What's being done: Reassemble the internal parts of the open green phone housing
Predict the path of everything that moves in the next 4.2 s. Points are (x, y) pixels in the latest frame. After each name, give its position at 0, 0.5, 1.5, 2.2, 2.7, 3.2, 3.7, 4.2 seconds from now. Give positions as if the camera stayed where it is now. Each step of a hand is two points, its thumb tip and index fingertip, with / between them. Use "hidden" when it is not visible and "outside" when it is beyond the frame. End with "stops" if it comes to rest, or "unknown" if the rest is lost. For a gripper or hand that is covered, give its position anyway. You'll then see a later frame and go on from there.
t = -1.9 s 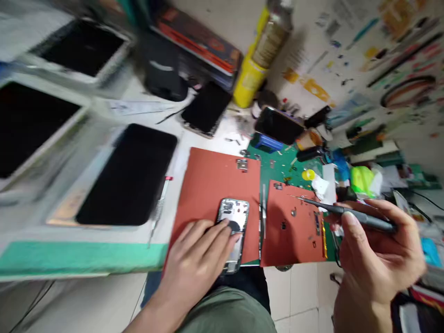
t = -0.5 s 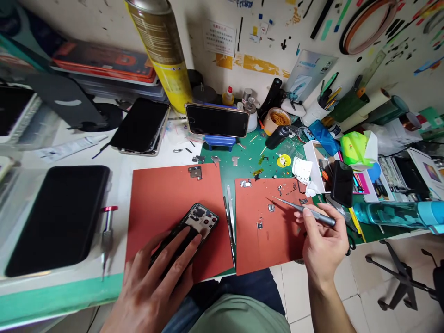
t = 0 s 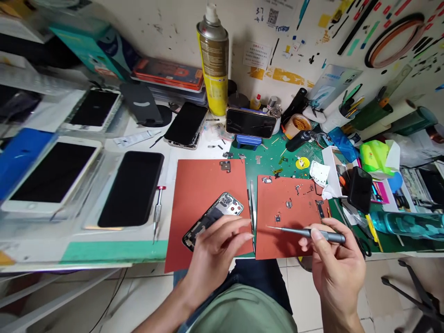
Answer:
gray precision screwdriver: (309, 233) (303, 244) (345, 220) (343, 229) stops
silver screwdriver with red cap: (157, 212) (157, 212) (157, 212) (157, 212) (157, 212) (157, 212) (172, 213) (256, 294)
left hand: (244, 233)/(250, 228) (255, 240)/(259, 243) (210, 239)/(214, 236) (209, 229)/(212, 231) (203, 230)/(208, 232) (164, 282)/(167, 286) (140, 301)/(139, 309) (186, 290)/(186, 299)
right hand: (314, 232)/(324, 222) (307, 242)/(317, 231) (349, 229)/(346, 228) (300, 246)/(297, 242) (319, 239)/(312, 239) (177, 222)/(173, 218) (151, 204)/(167, 198) (257, 296)/(280, 258)

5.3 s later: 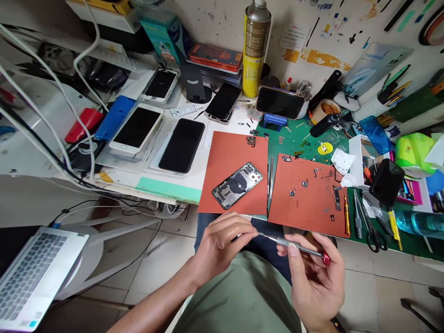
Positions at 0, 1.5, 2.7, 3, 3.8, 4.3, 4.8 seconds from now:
silver screwdriver with red cap: (295, 246) (287, 234) (271, 174) stops
left hand: (255, 232)/(258, 236) (257, 239)/(256, 234) (230, 195)/(239, 178) (231, 193)/(239, 167) (235, 193)/(246, 164) (230, 194)/(247, 167) (229, 193)/(247, 166)
right hand: (293, 250)/(314, 236) (293, 233)/(304, 219) (265, 175)/(278, 168) (265, 173)/(277, 168) (266, 170)/(280, 167) (265, 171)/(278, 167) (263, 172)/(276, 167)

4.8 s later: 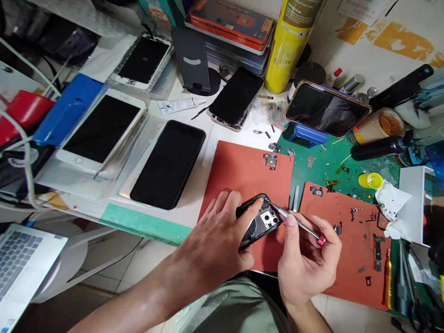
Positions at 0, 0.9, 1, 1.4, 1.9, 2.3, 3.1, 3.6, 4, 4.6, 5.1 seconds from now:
open phone housing: (253, 223) (252, 223) (252, 223) (251, 223) (251, 223) (252, 222) (253, 222) (251, 222) (244, 226) stops
silver screwdriver with red cap: (298, 223) (297, 227) (296, 227) (295, 227) (297, 228) (299, 230) (298, 227) (308, 231) (311, 251) (317, 281) (317, 282)
left hand: (235, 238)/(263, 200) (237, 234)/(263, 200) (238, 234)/(263, 201) (238, 236)/(264, 201) (235, 237)/(263, 201) (234, 238)/(263, 202) (235, 239)/(263, 202) (232, 237)/(263, 203) (251, 238)/(259, 229) (259, 259)/(263, 269) (258, 256)/(264, 269)
right hand: (289, 220)/(311, 218) (285, 224)/(310, 221) (285, 224)/(310, 222) (284, 225)/(305, 219) (284, 226)/(308, 221) (287, 226)/(316, 226) (283, 225)/(307, 221) (299, 230)/(327, 229) (316, 258)/(333, 247) (321, 293)/(345, 279) (317, 291)/(345, 281)

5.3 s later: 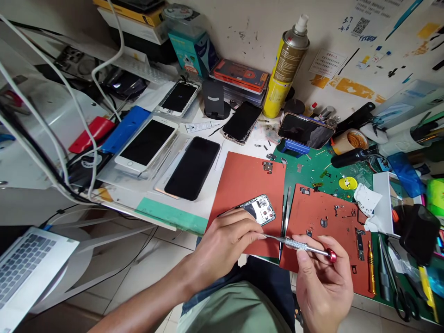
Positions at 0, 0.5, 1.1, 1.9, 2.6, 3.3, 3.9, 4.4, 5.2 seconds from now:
open phone housing: (247, 215) (247, 215) (250, 216) (242, 218) (238, 219) stops
silver screwdriver with red cap: (301, 246) (298, 244) (305, 232) (303, 231) (300, 215) stops
slim metal pry knife: (282, 226) (282, 226) (282, 226) (282, 226) (282, 226) (282, 226) (314, 247) (288, 224) (283, 221)
left hand: (259, 230)/(264, 239) (260, 231)/(262, 234) (245, 228)/(250, 206) (238, 229)/(242, 207) (236, 231)/(239, 207) (233, 232)/(240, 216) (230, 231)/(240, 219) stops
right hand: (303, 249)/(318, 238) (301, 249)/(316, 237) (304, 234)/(307, 234) (302, 233)/(300, 228) (289, 218)/(280, 219) (287, 213)/(284, 216) (284, 233)/(284, 226) (267, 218)/(266, 211) (262, 216)/(259, 207)

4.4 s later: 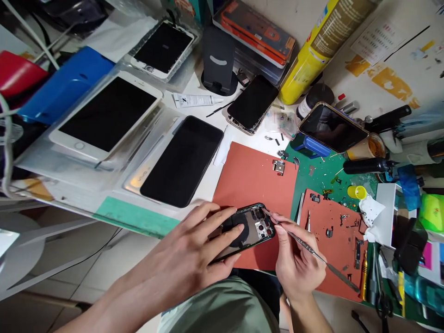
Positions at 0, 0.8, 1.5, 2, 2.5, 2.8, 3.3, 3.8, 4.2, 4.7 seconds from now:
slim metal pry knife: (312, 251) (306, 247) (312, 239) (313, 235) (314, 233) (314, 234) (314, 238) (306, 244) (351, 266) (312, 271)
right hand: (277, 232)/(281, 228) (272, 229)/(273, 222) (276, 223)/(274, 217) (279, 222)/(278, 216) (278, 221)/(277, 215) (280, 220)/(281, 216) (279, 223)/(276, 218) (275, 222)/(267, 217) (319, 244)/(325, 245) (298, 273)/(299, 233)

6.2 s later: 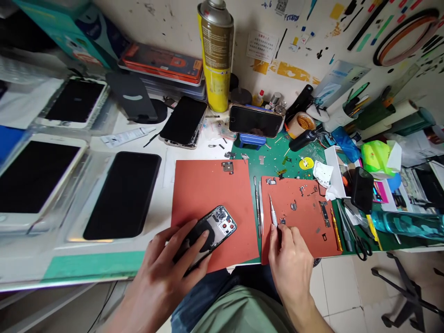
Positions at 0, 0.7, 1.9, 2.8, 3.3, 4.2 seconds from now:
silver screwdriver with red cap: (275, 221) (265, 230) (241, 224) (240, 224) (238, 226) (232, 226)
left hand: (198, 252)/(211, 246) (204, 250)/(211, 244) (202, 245)/(216, 216) (204, 247)/(216, 219) (204, 249)/(216, 218) (208, 245)/(215, 212)
right hand: (275, 227)/(277, 230) (274, 229)/(276, 231) (236, 229)/(246, 221) (235, 226)/(244, 218) (234, 223)/(239, 218) (232, 222)/(232, 224)

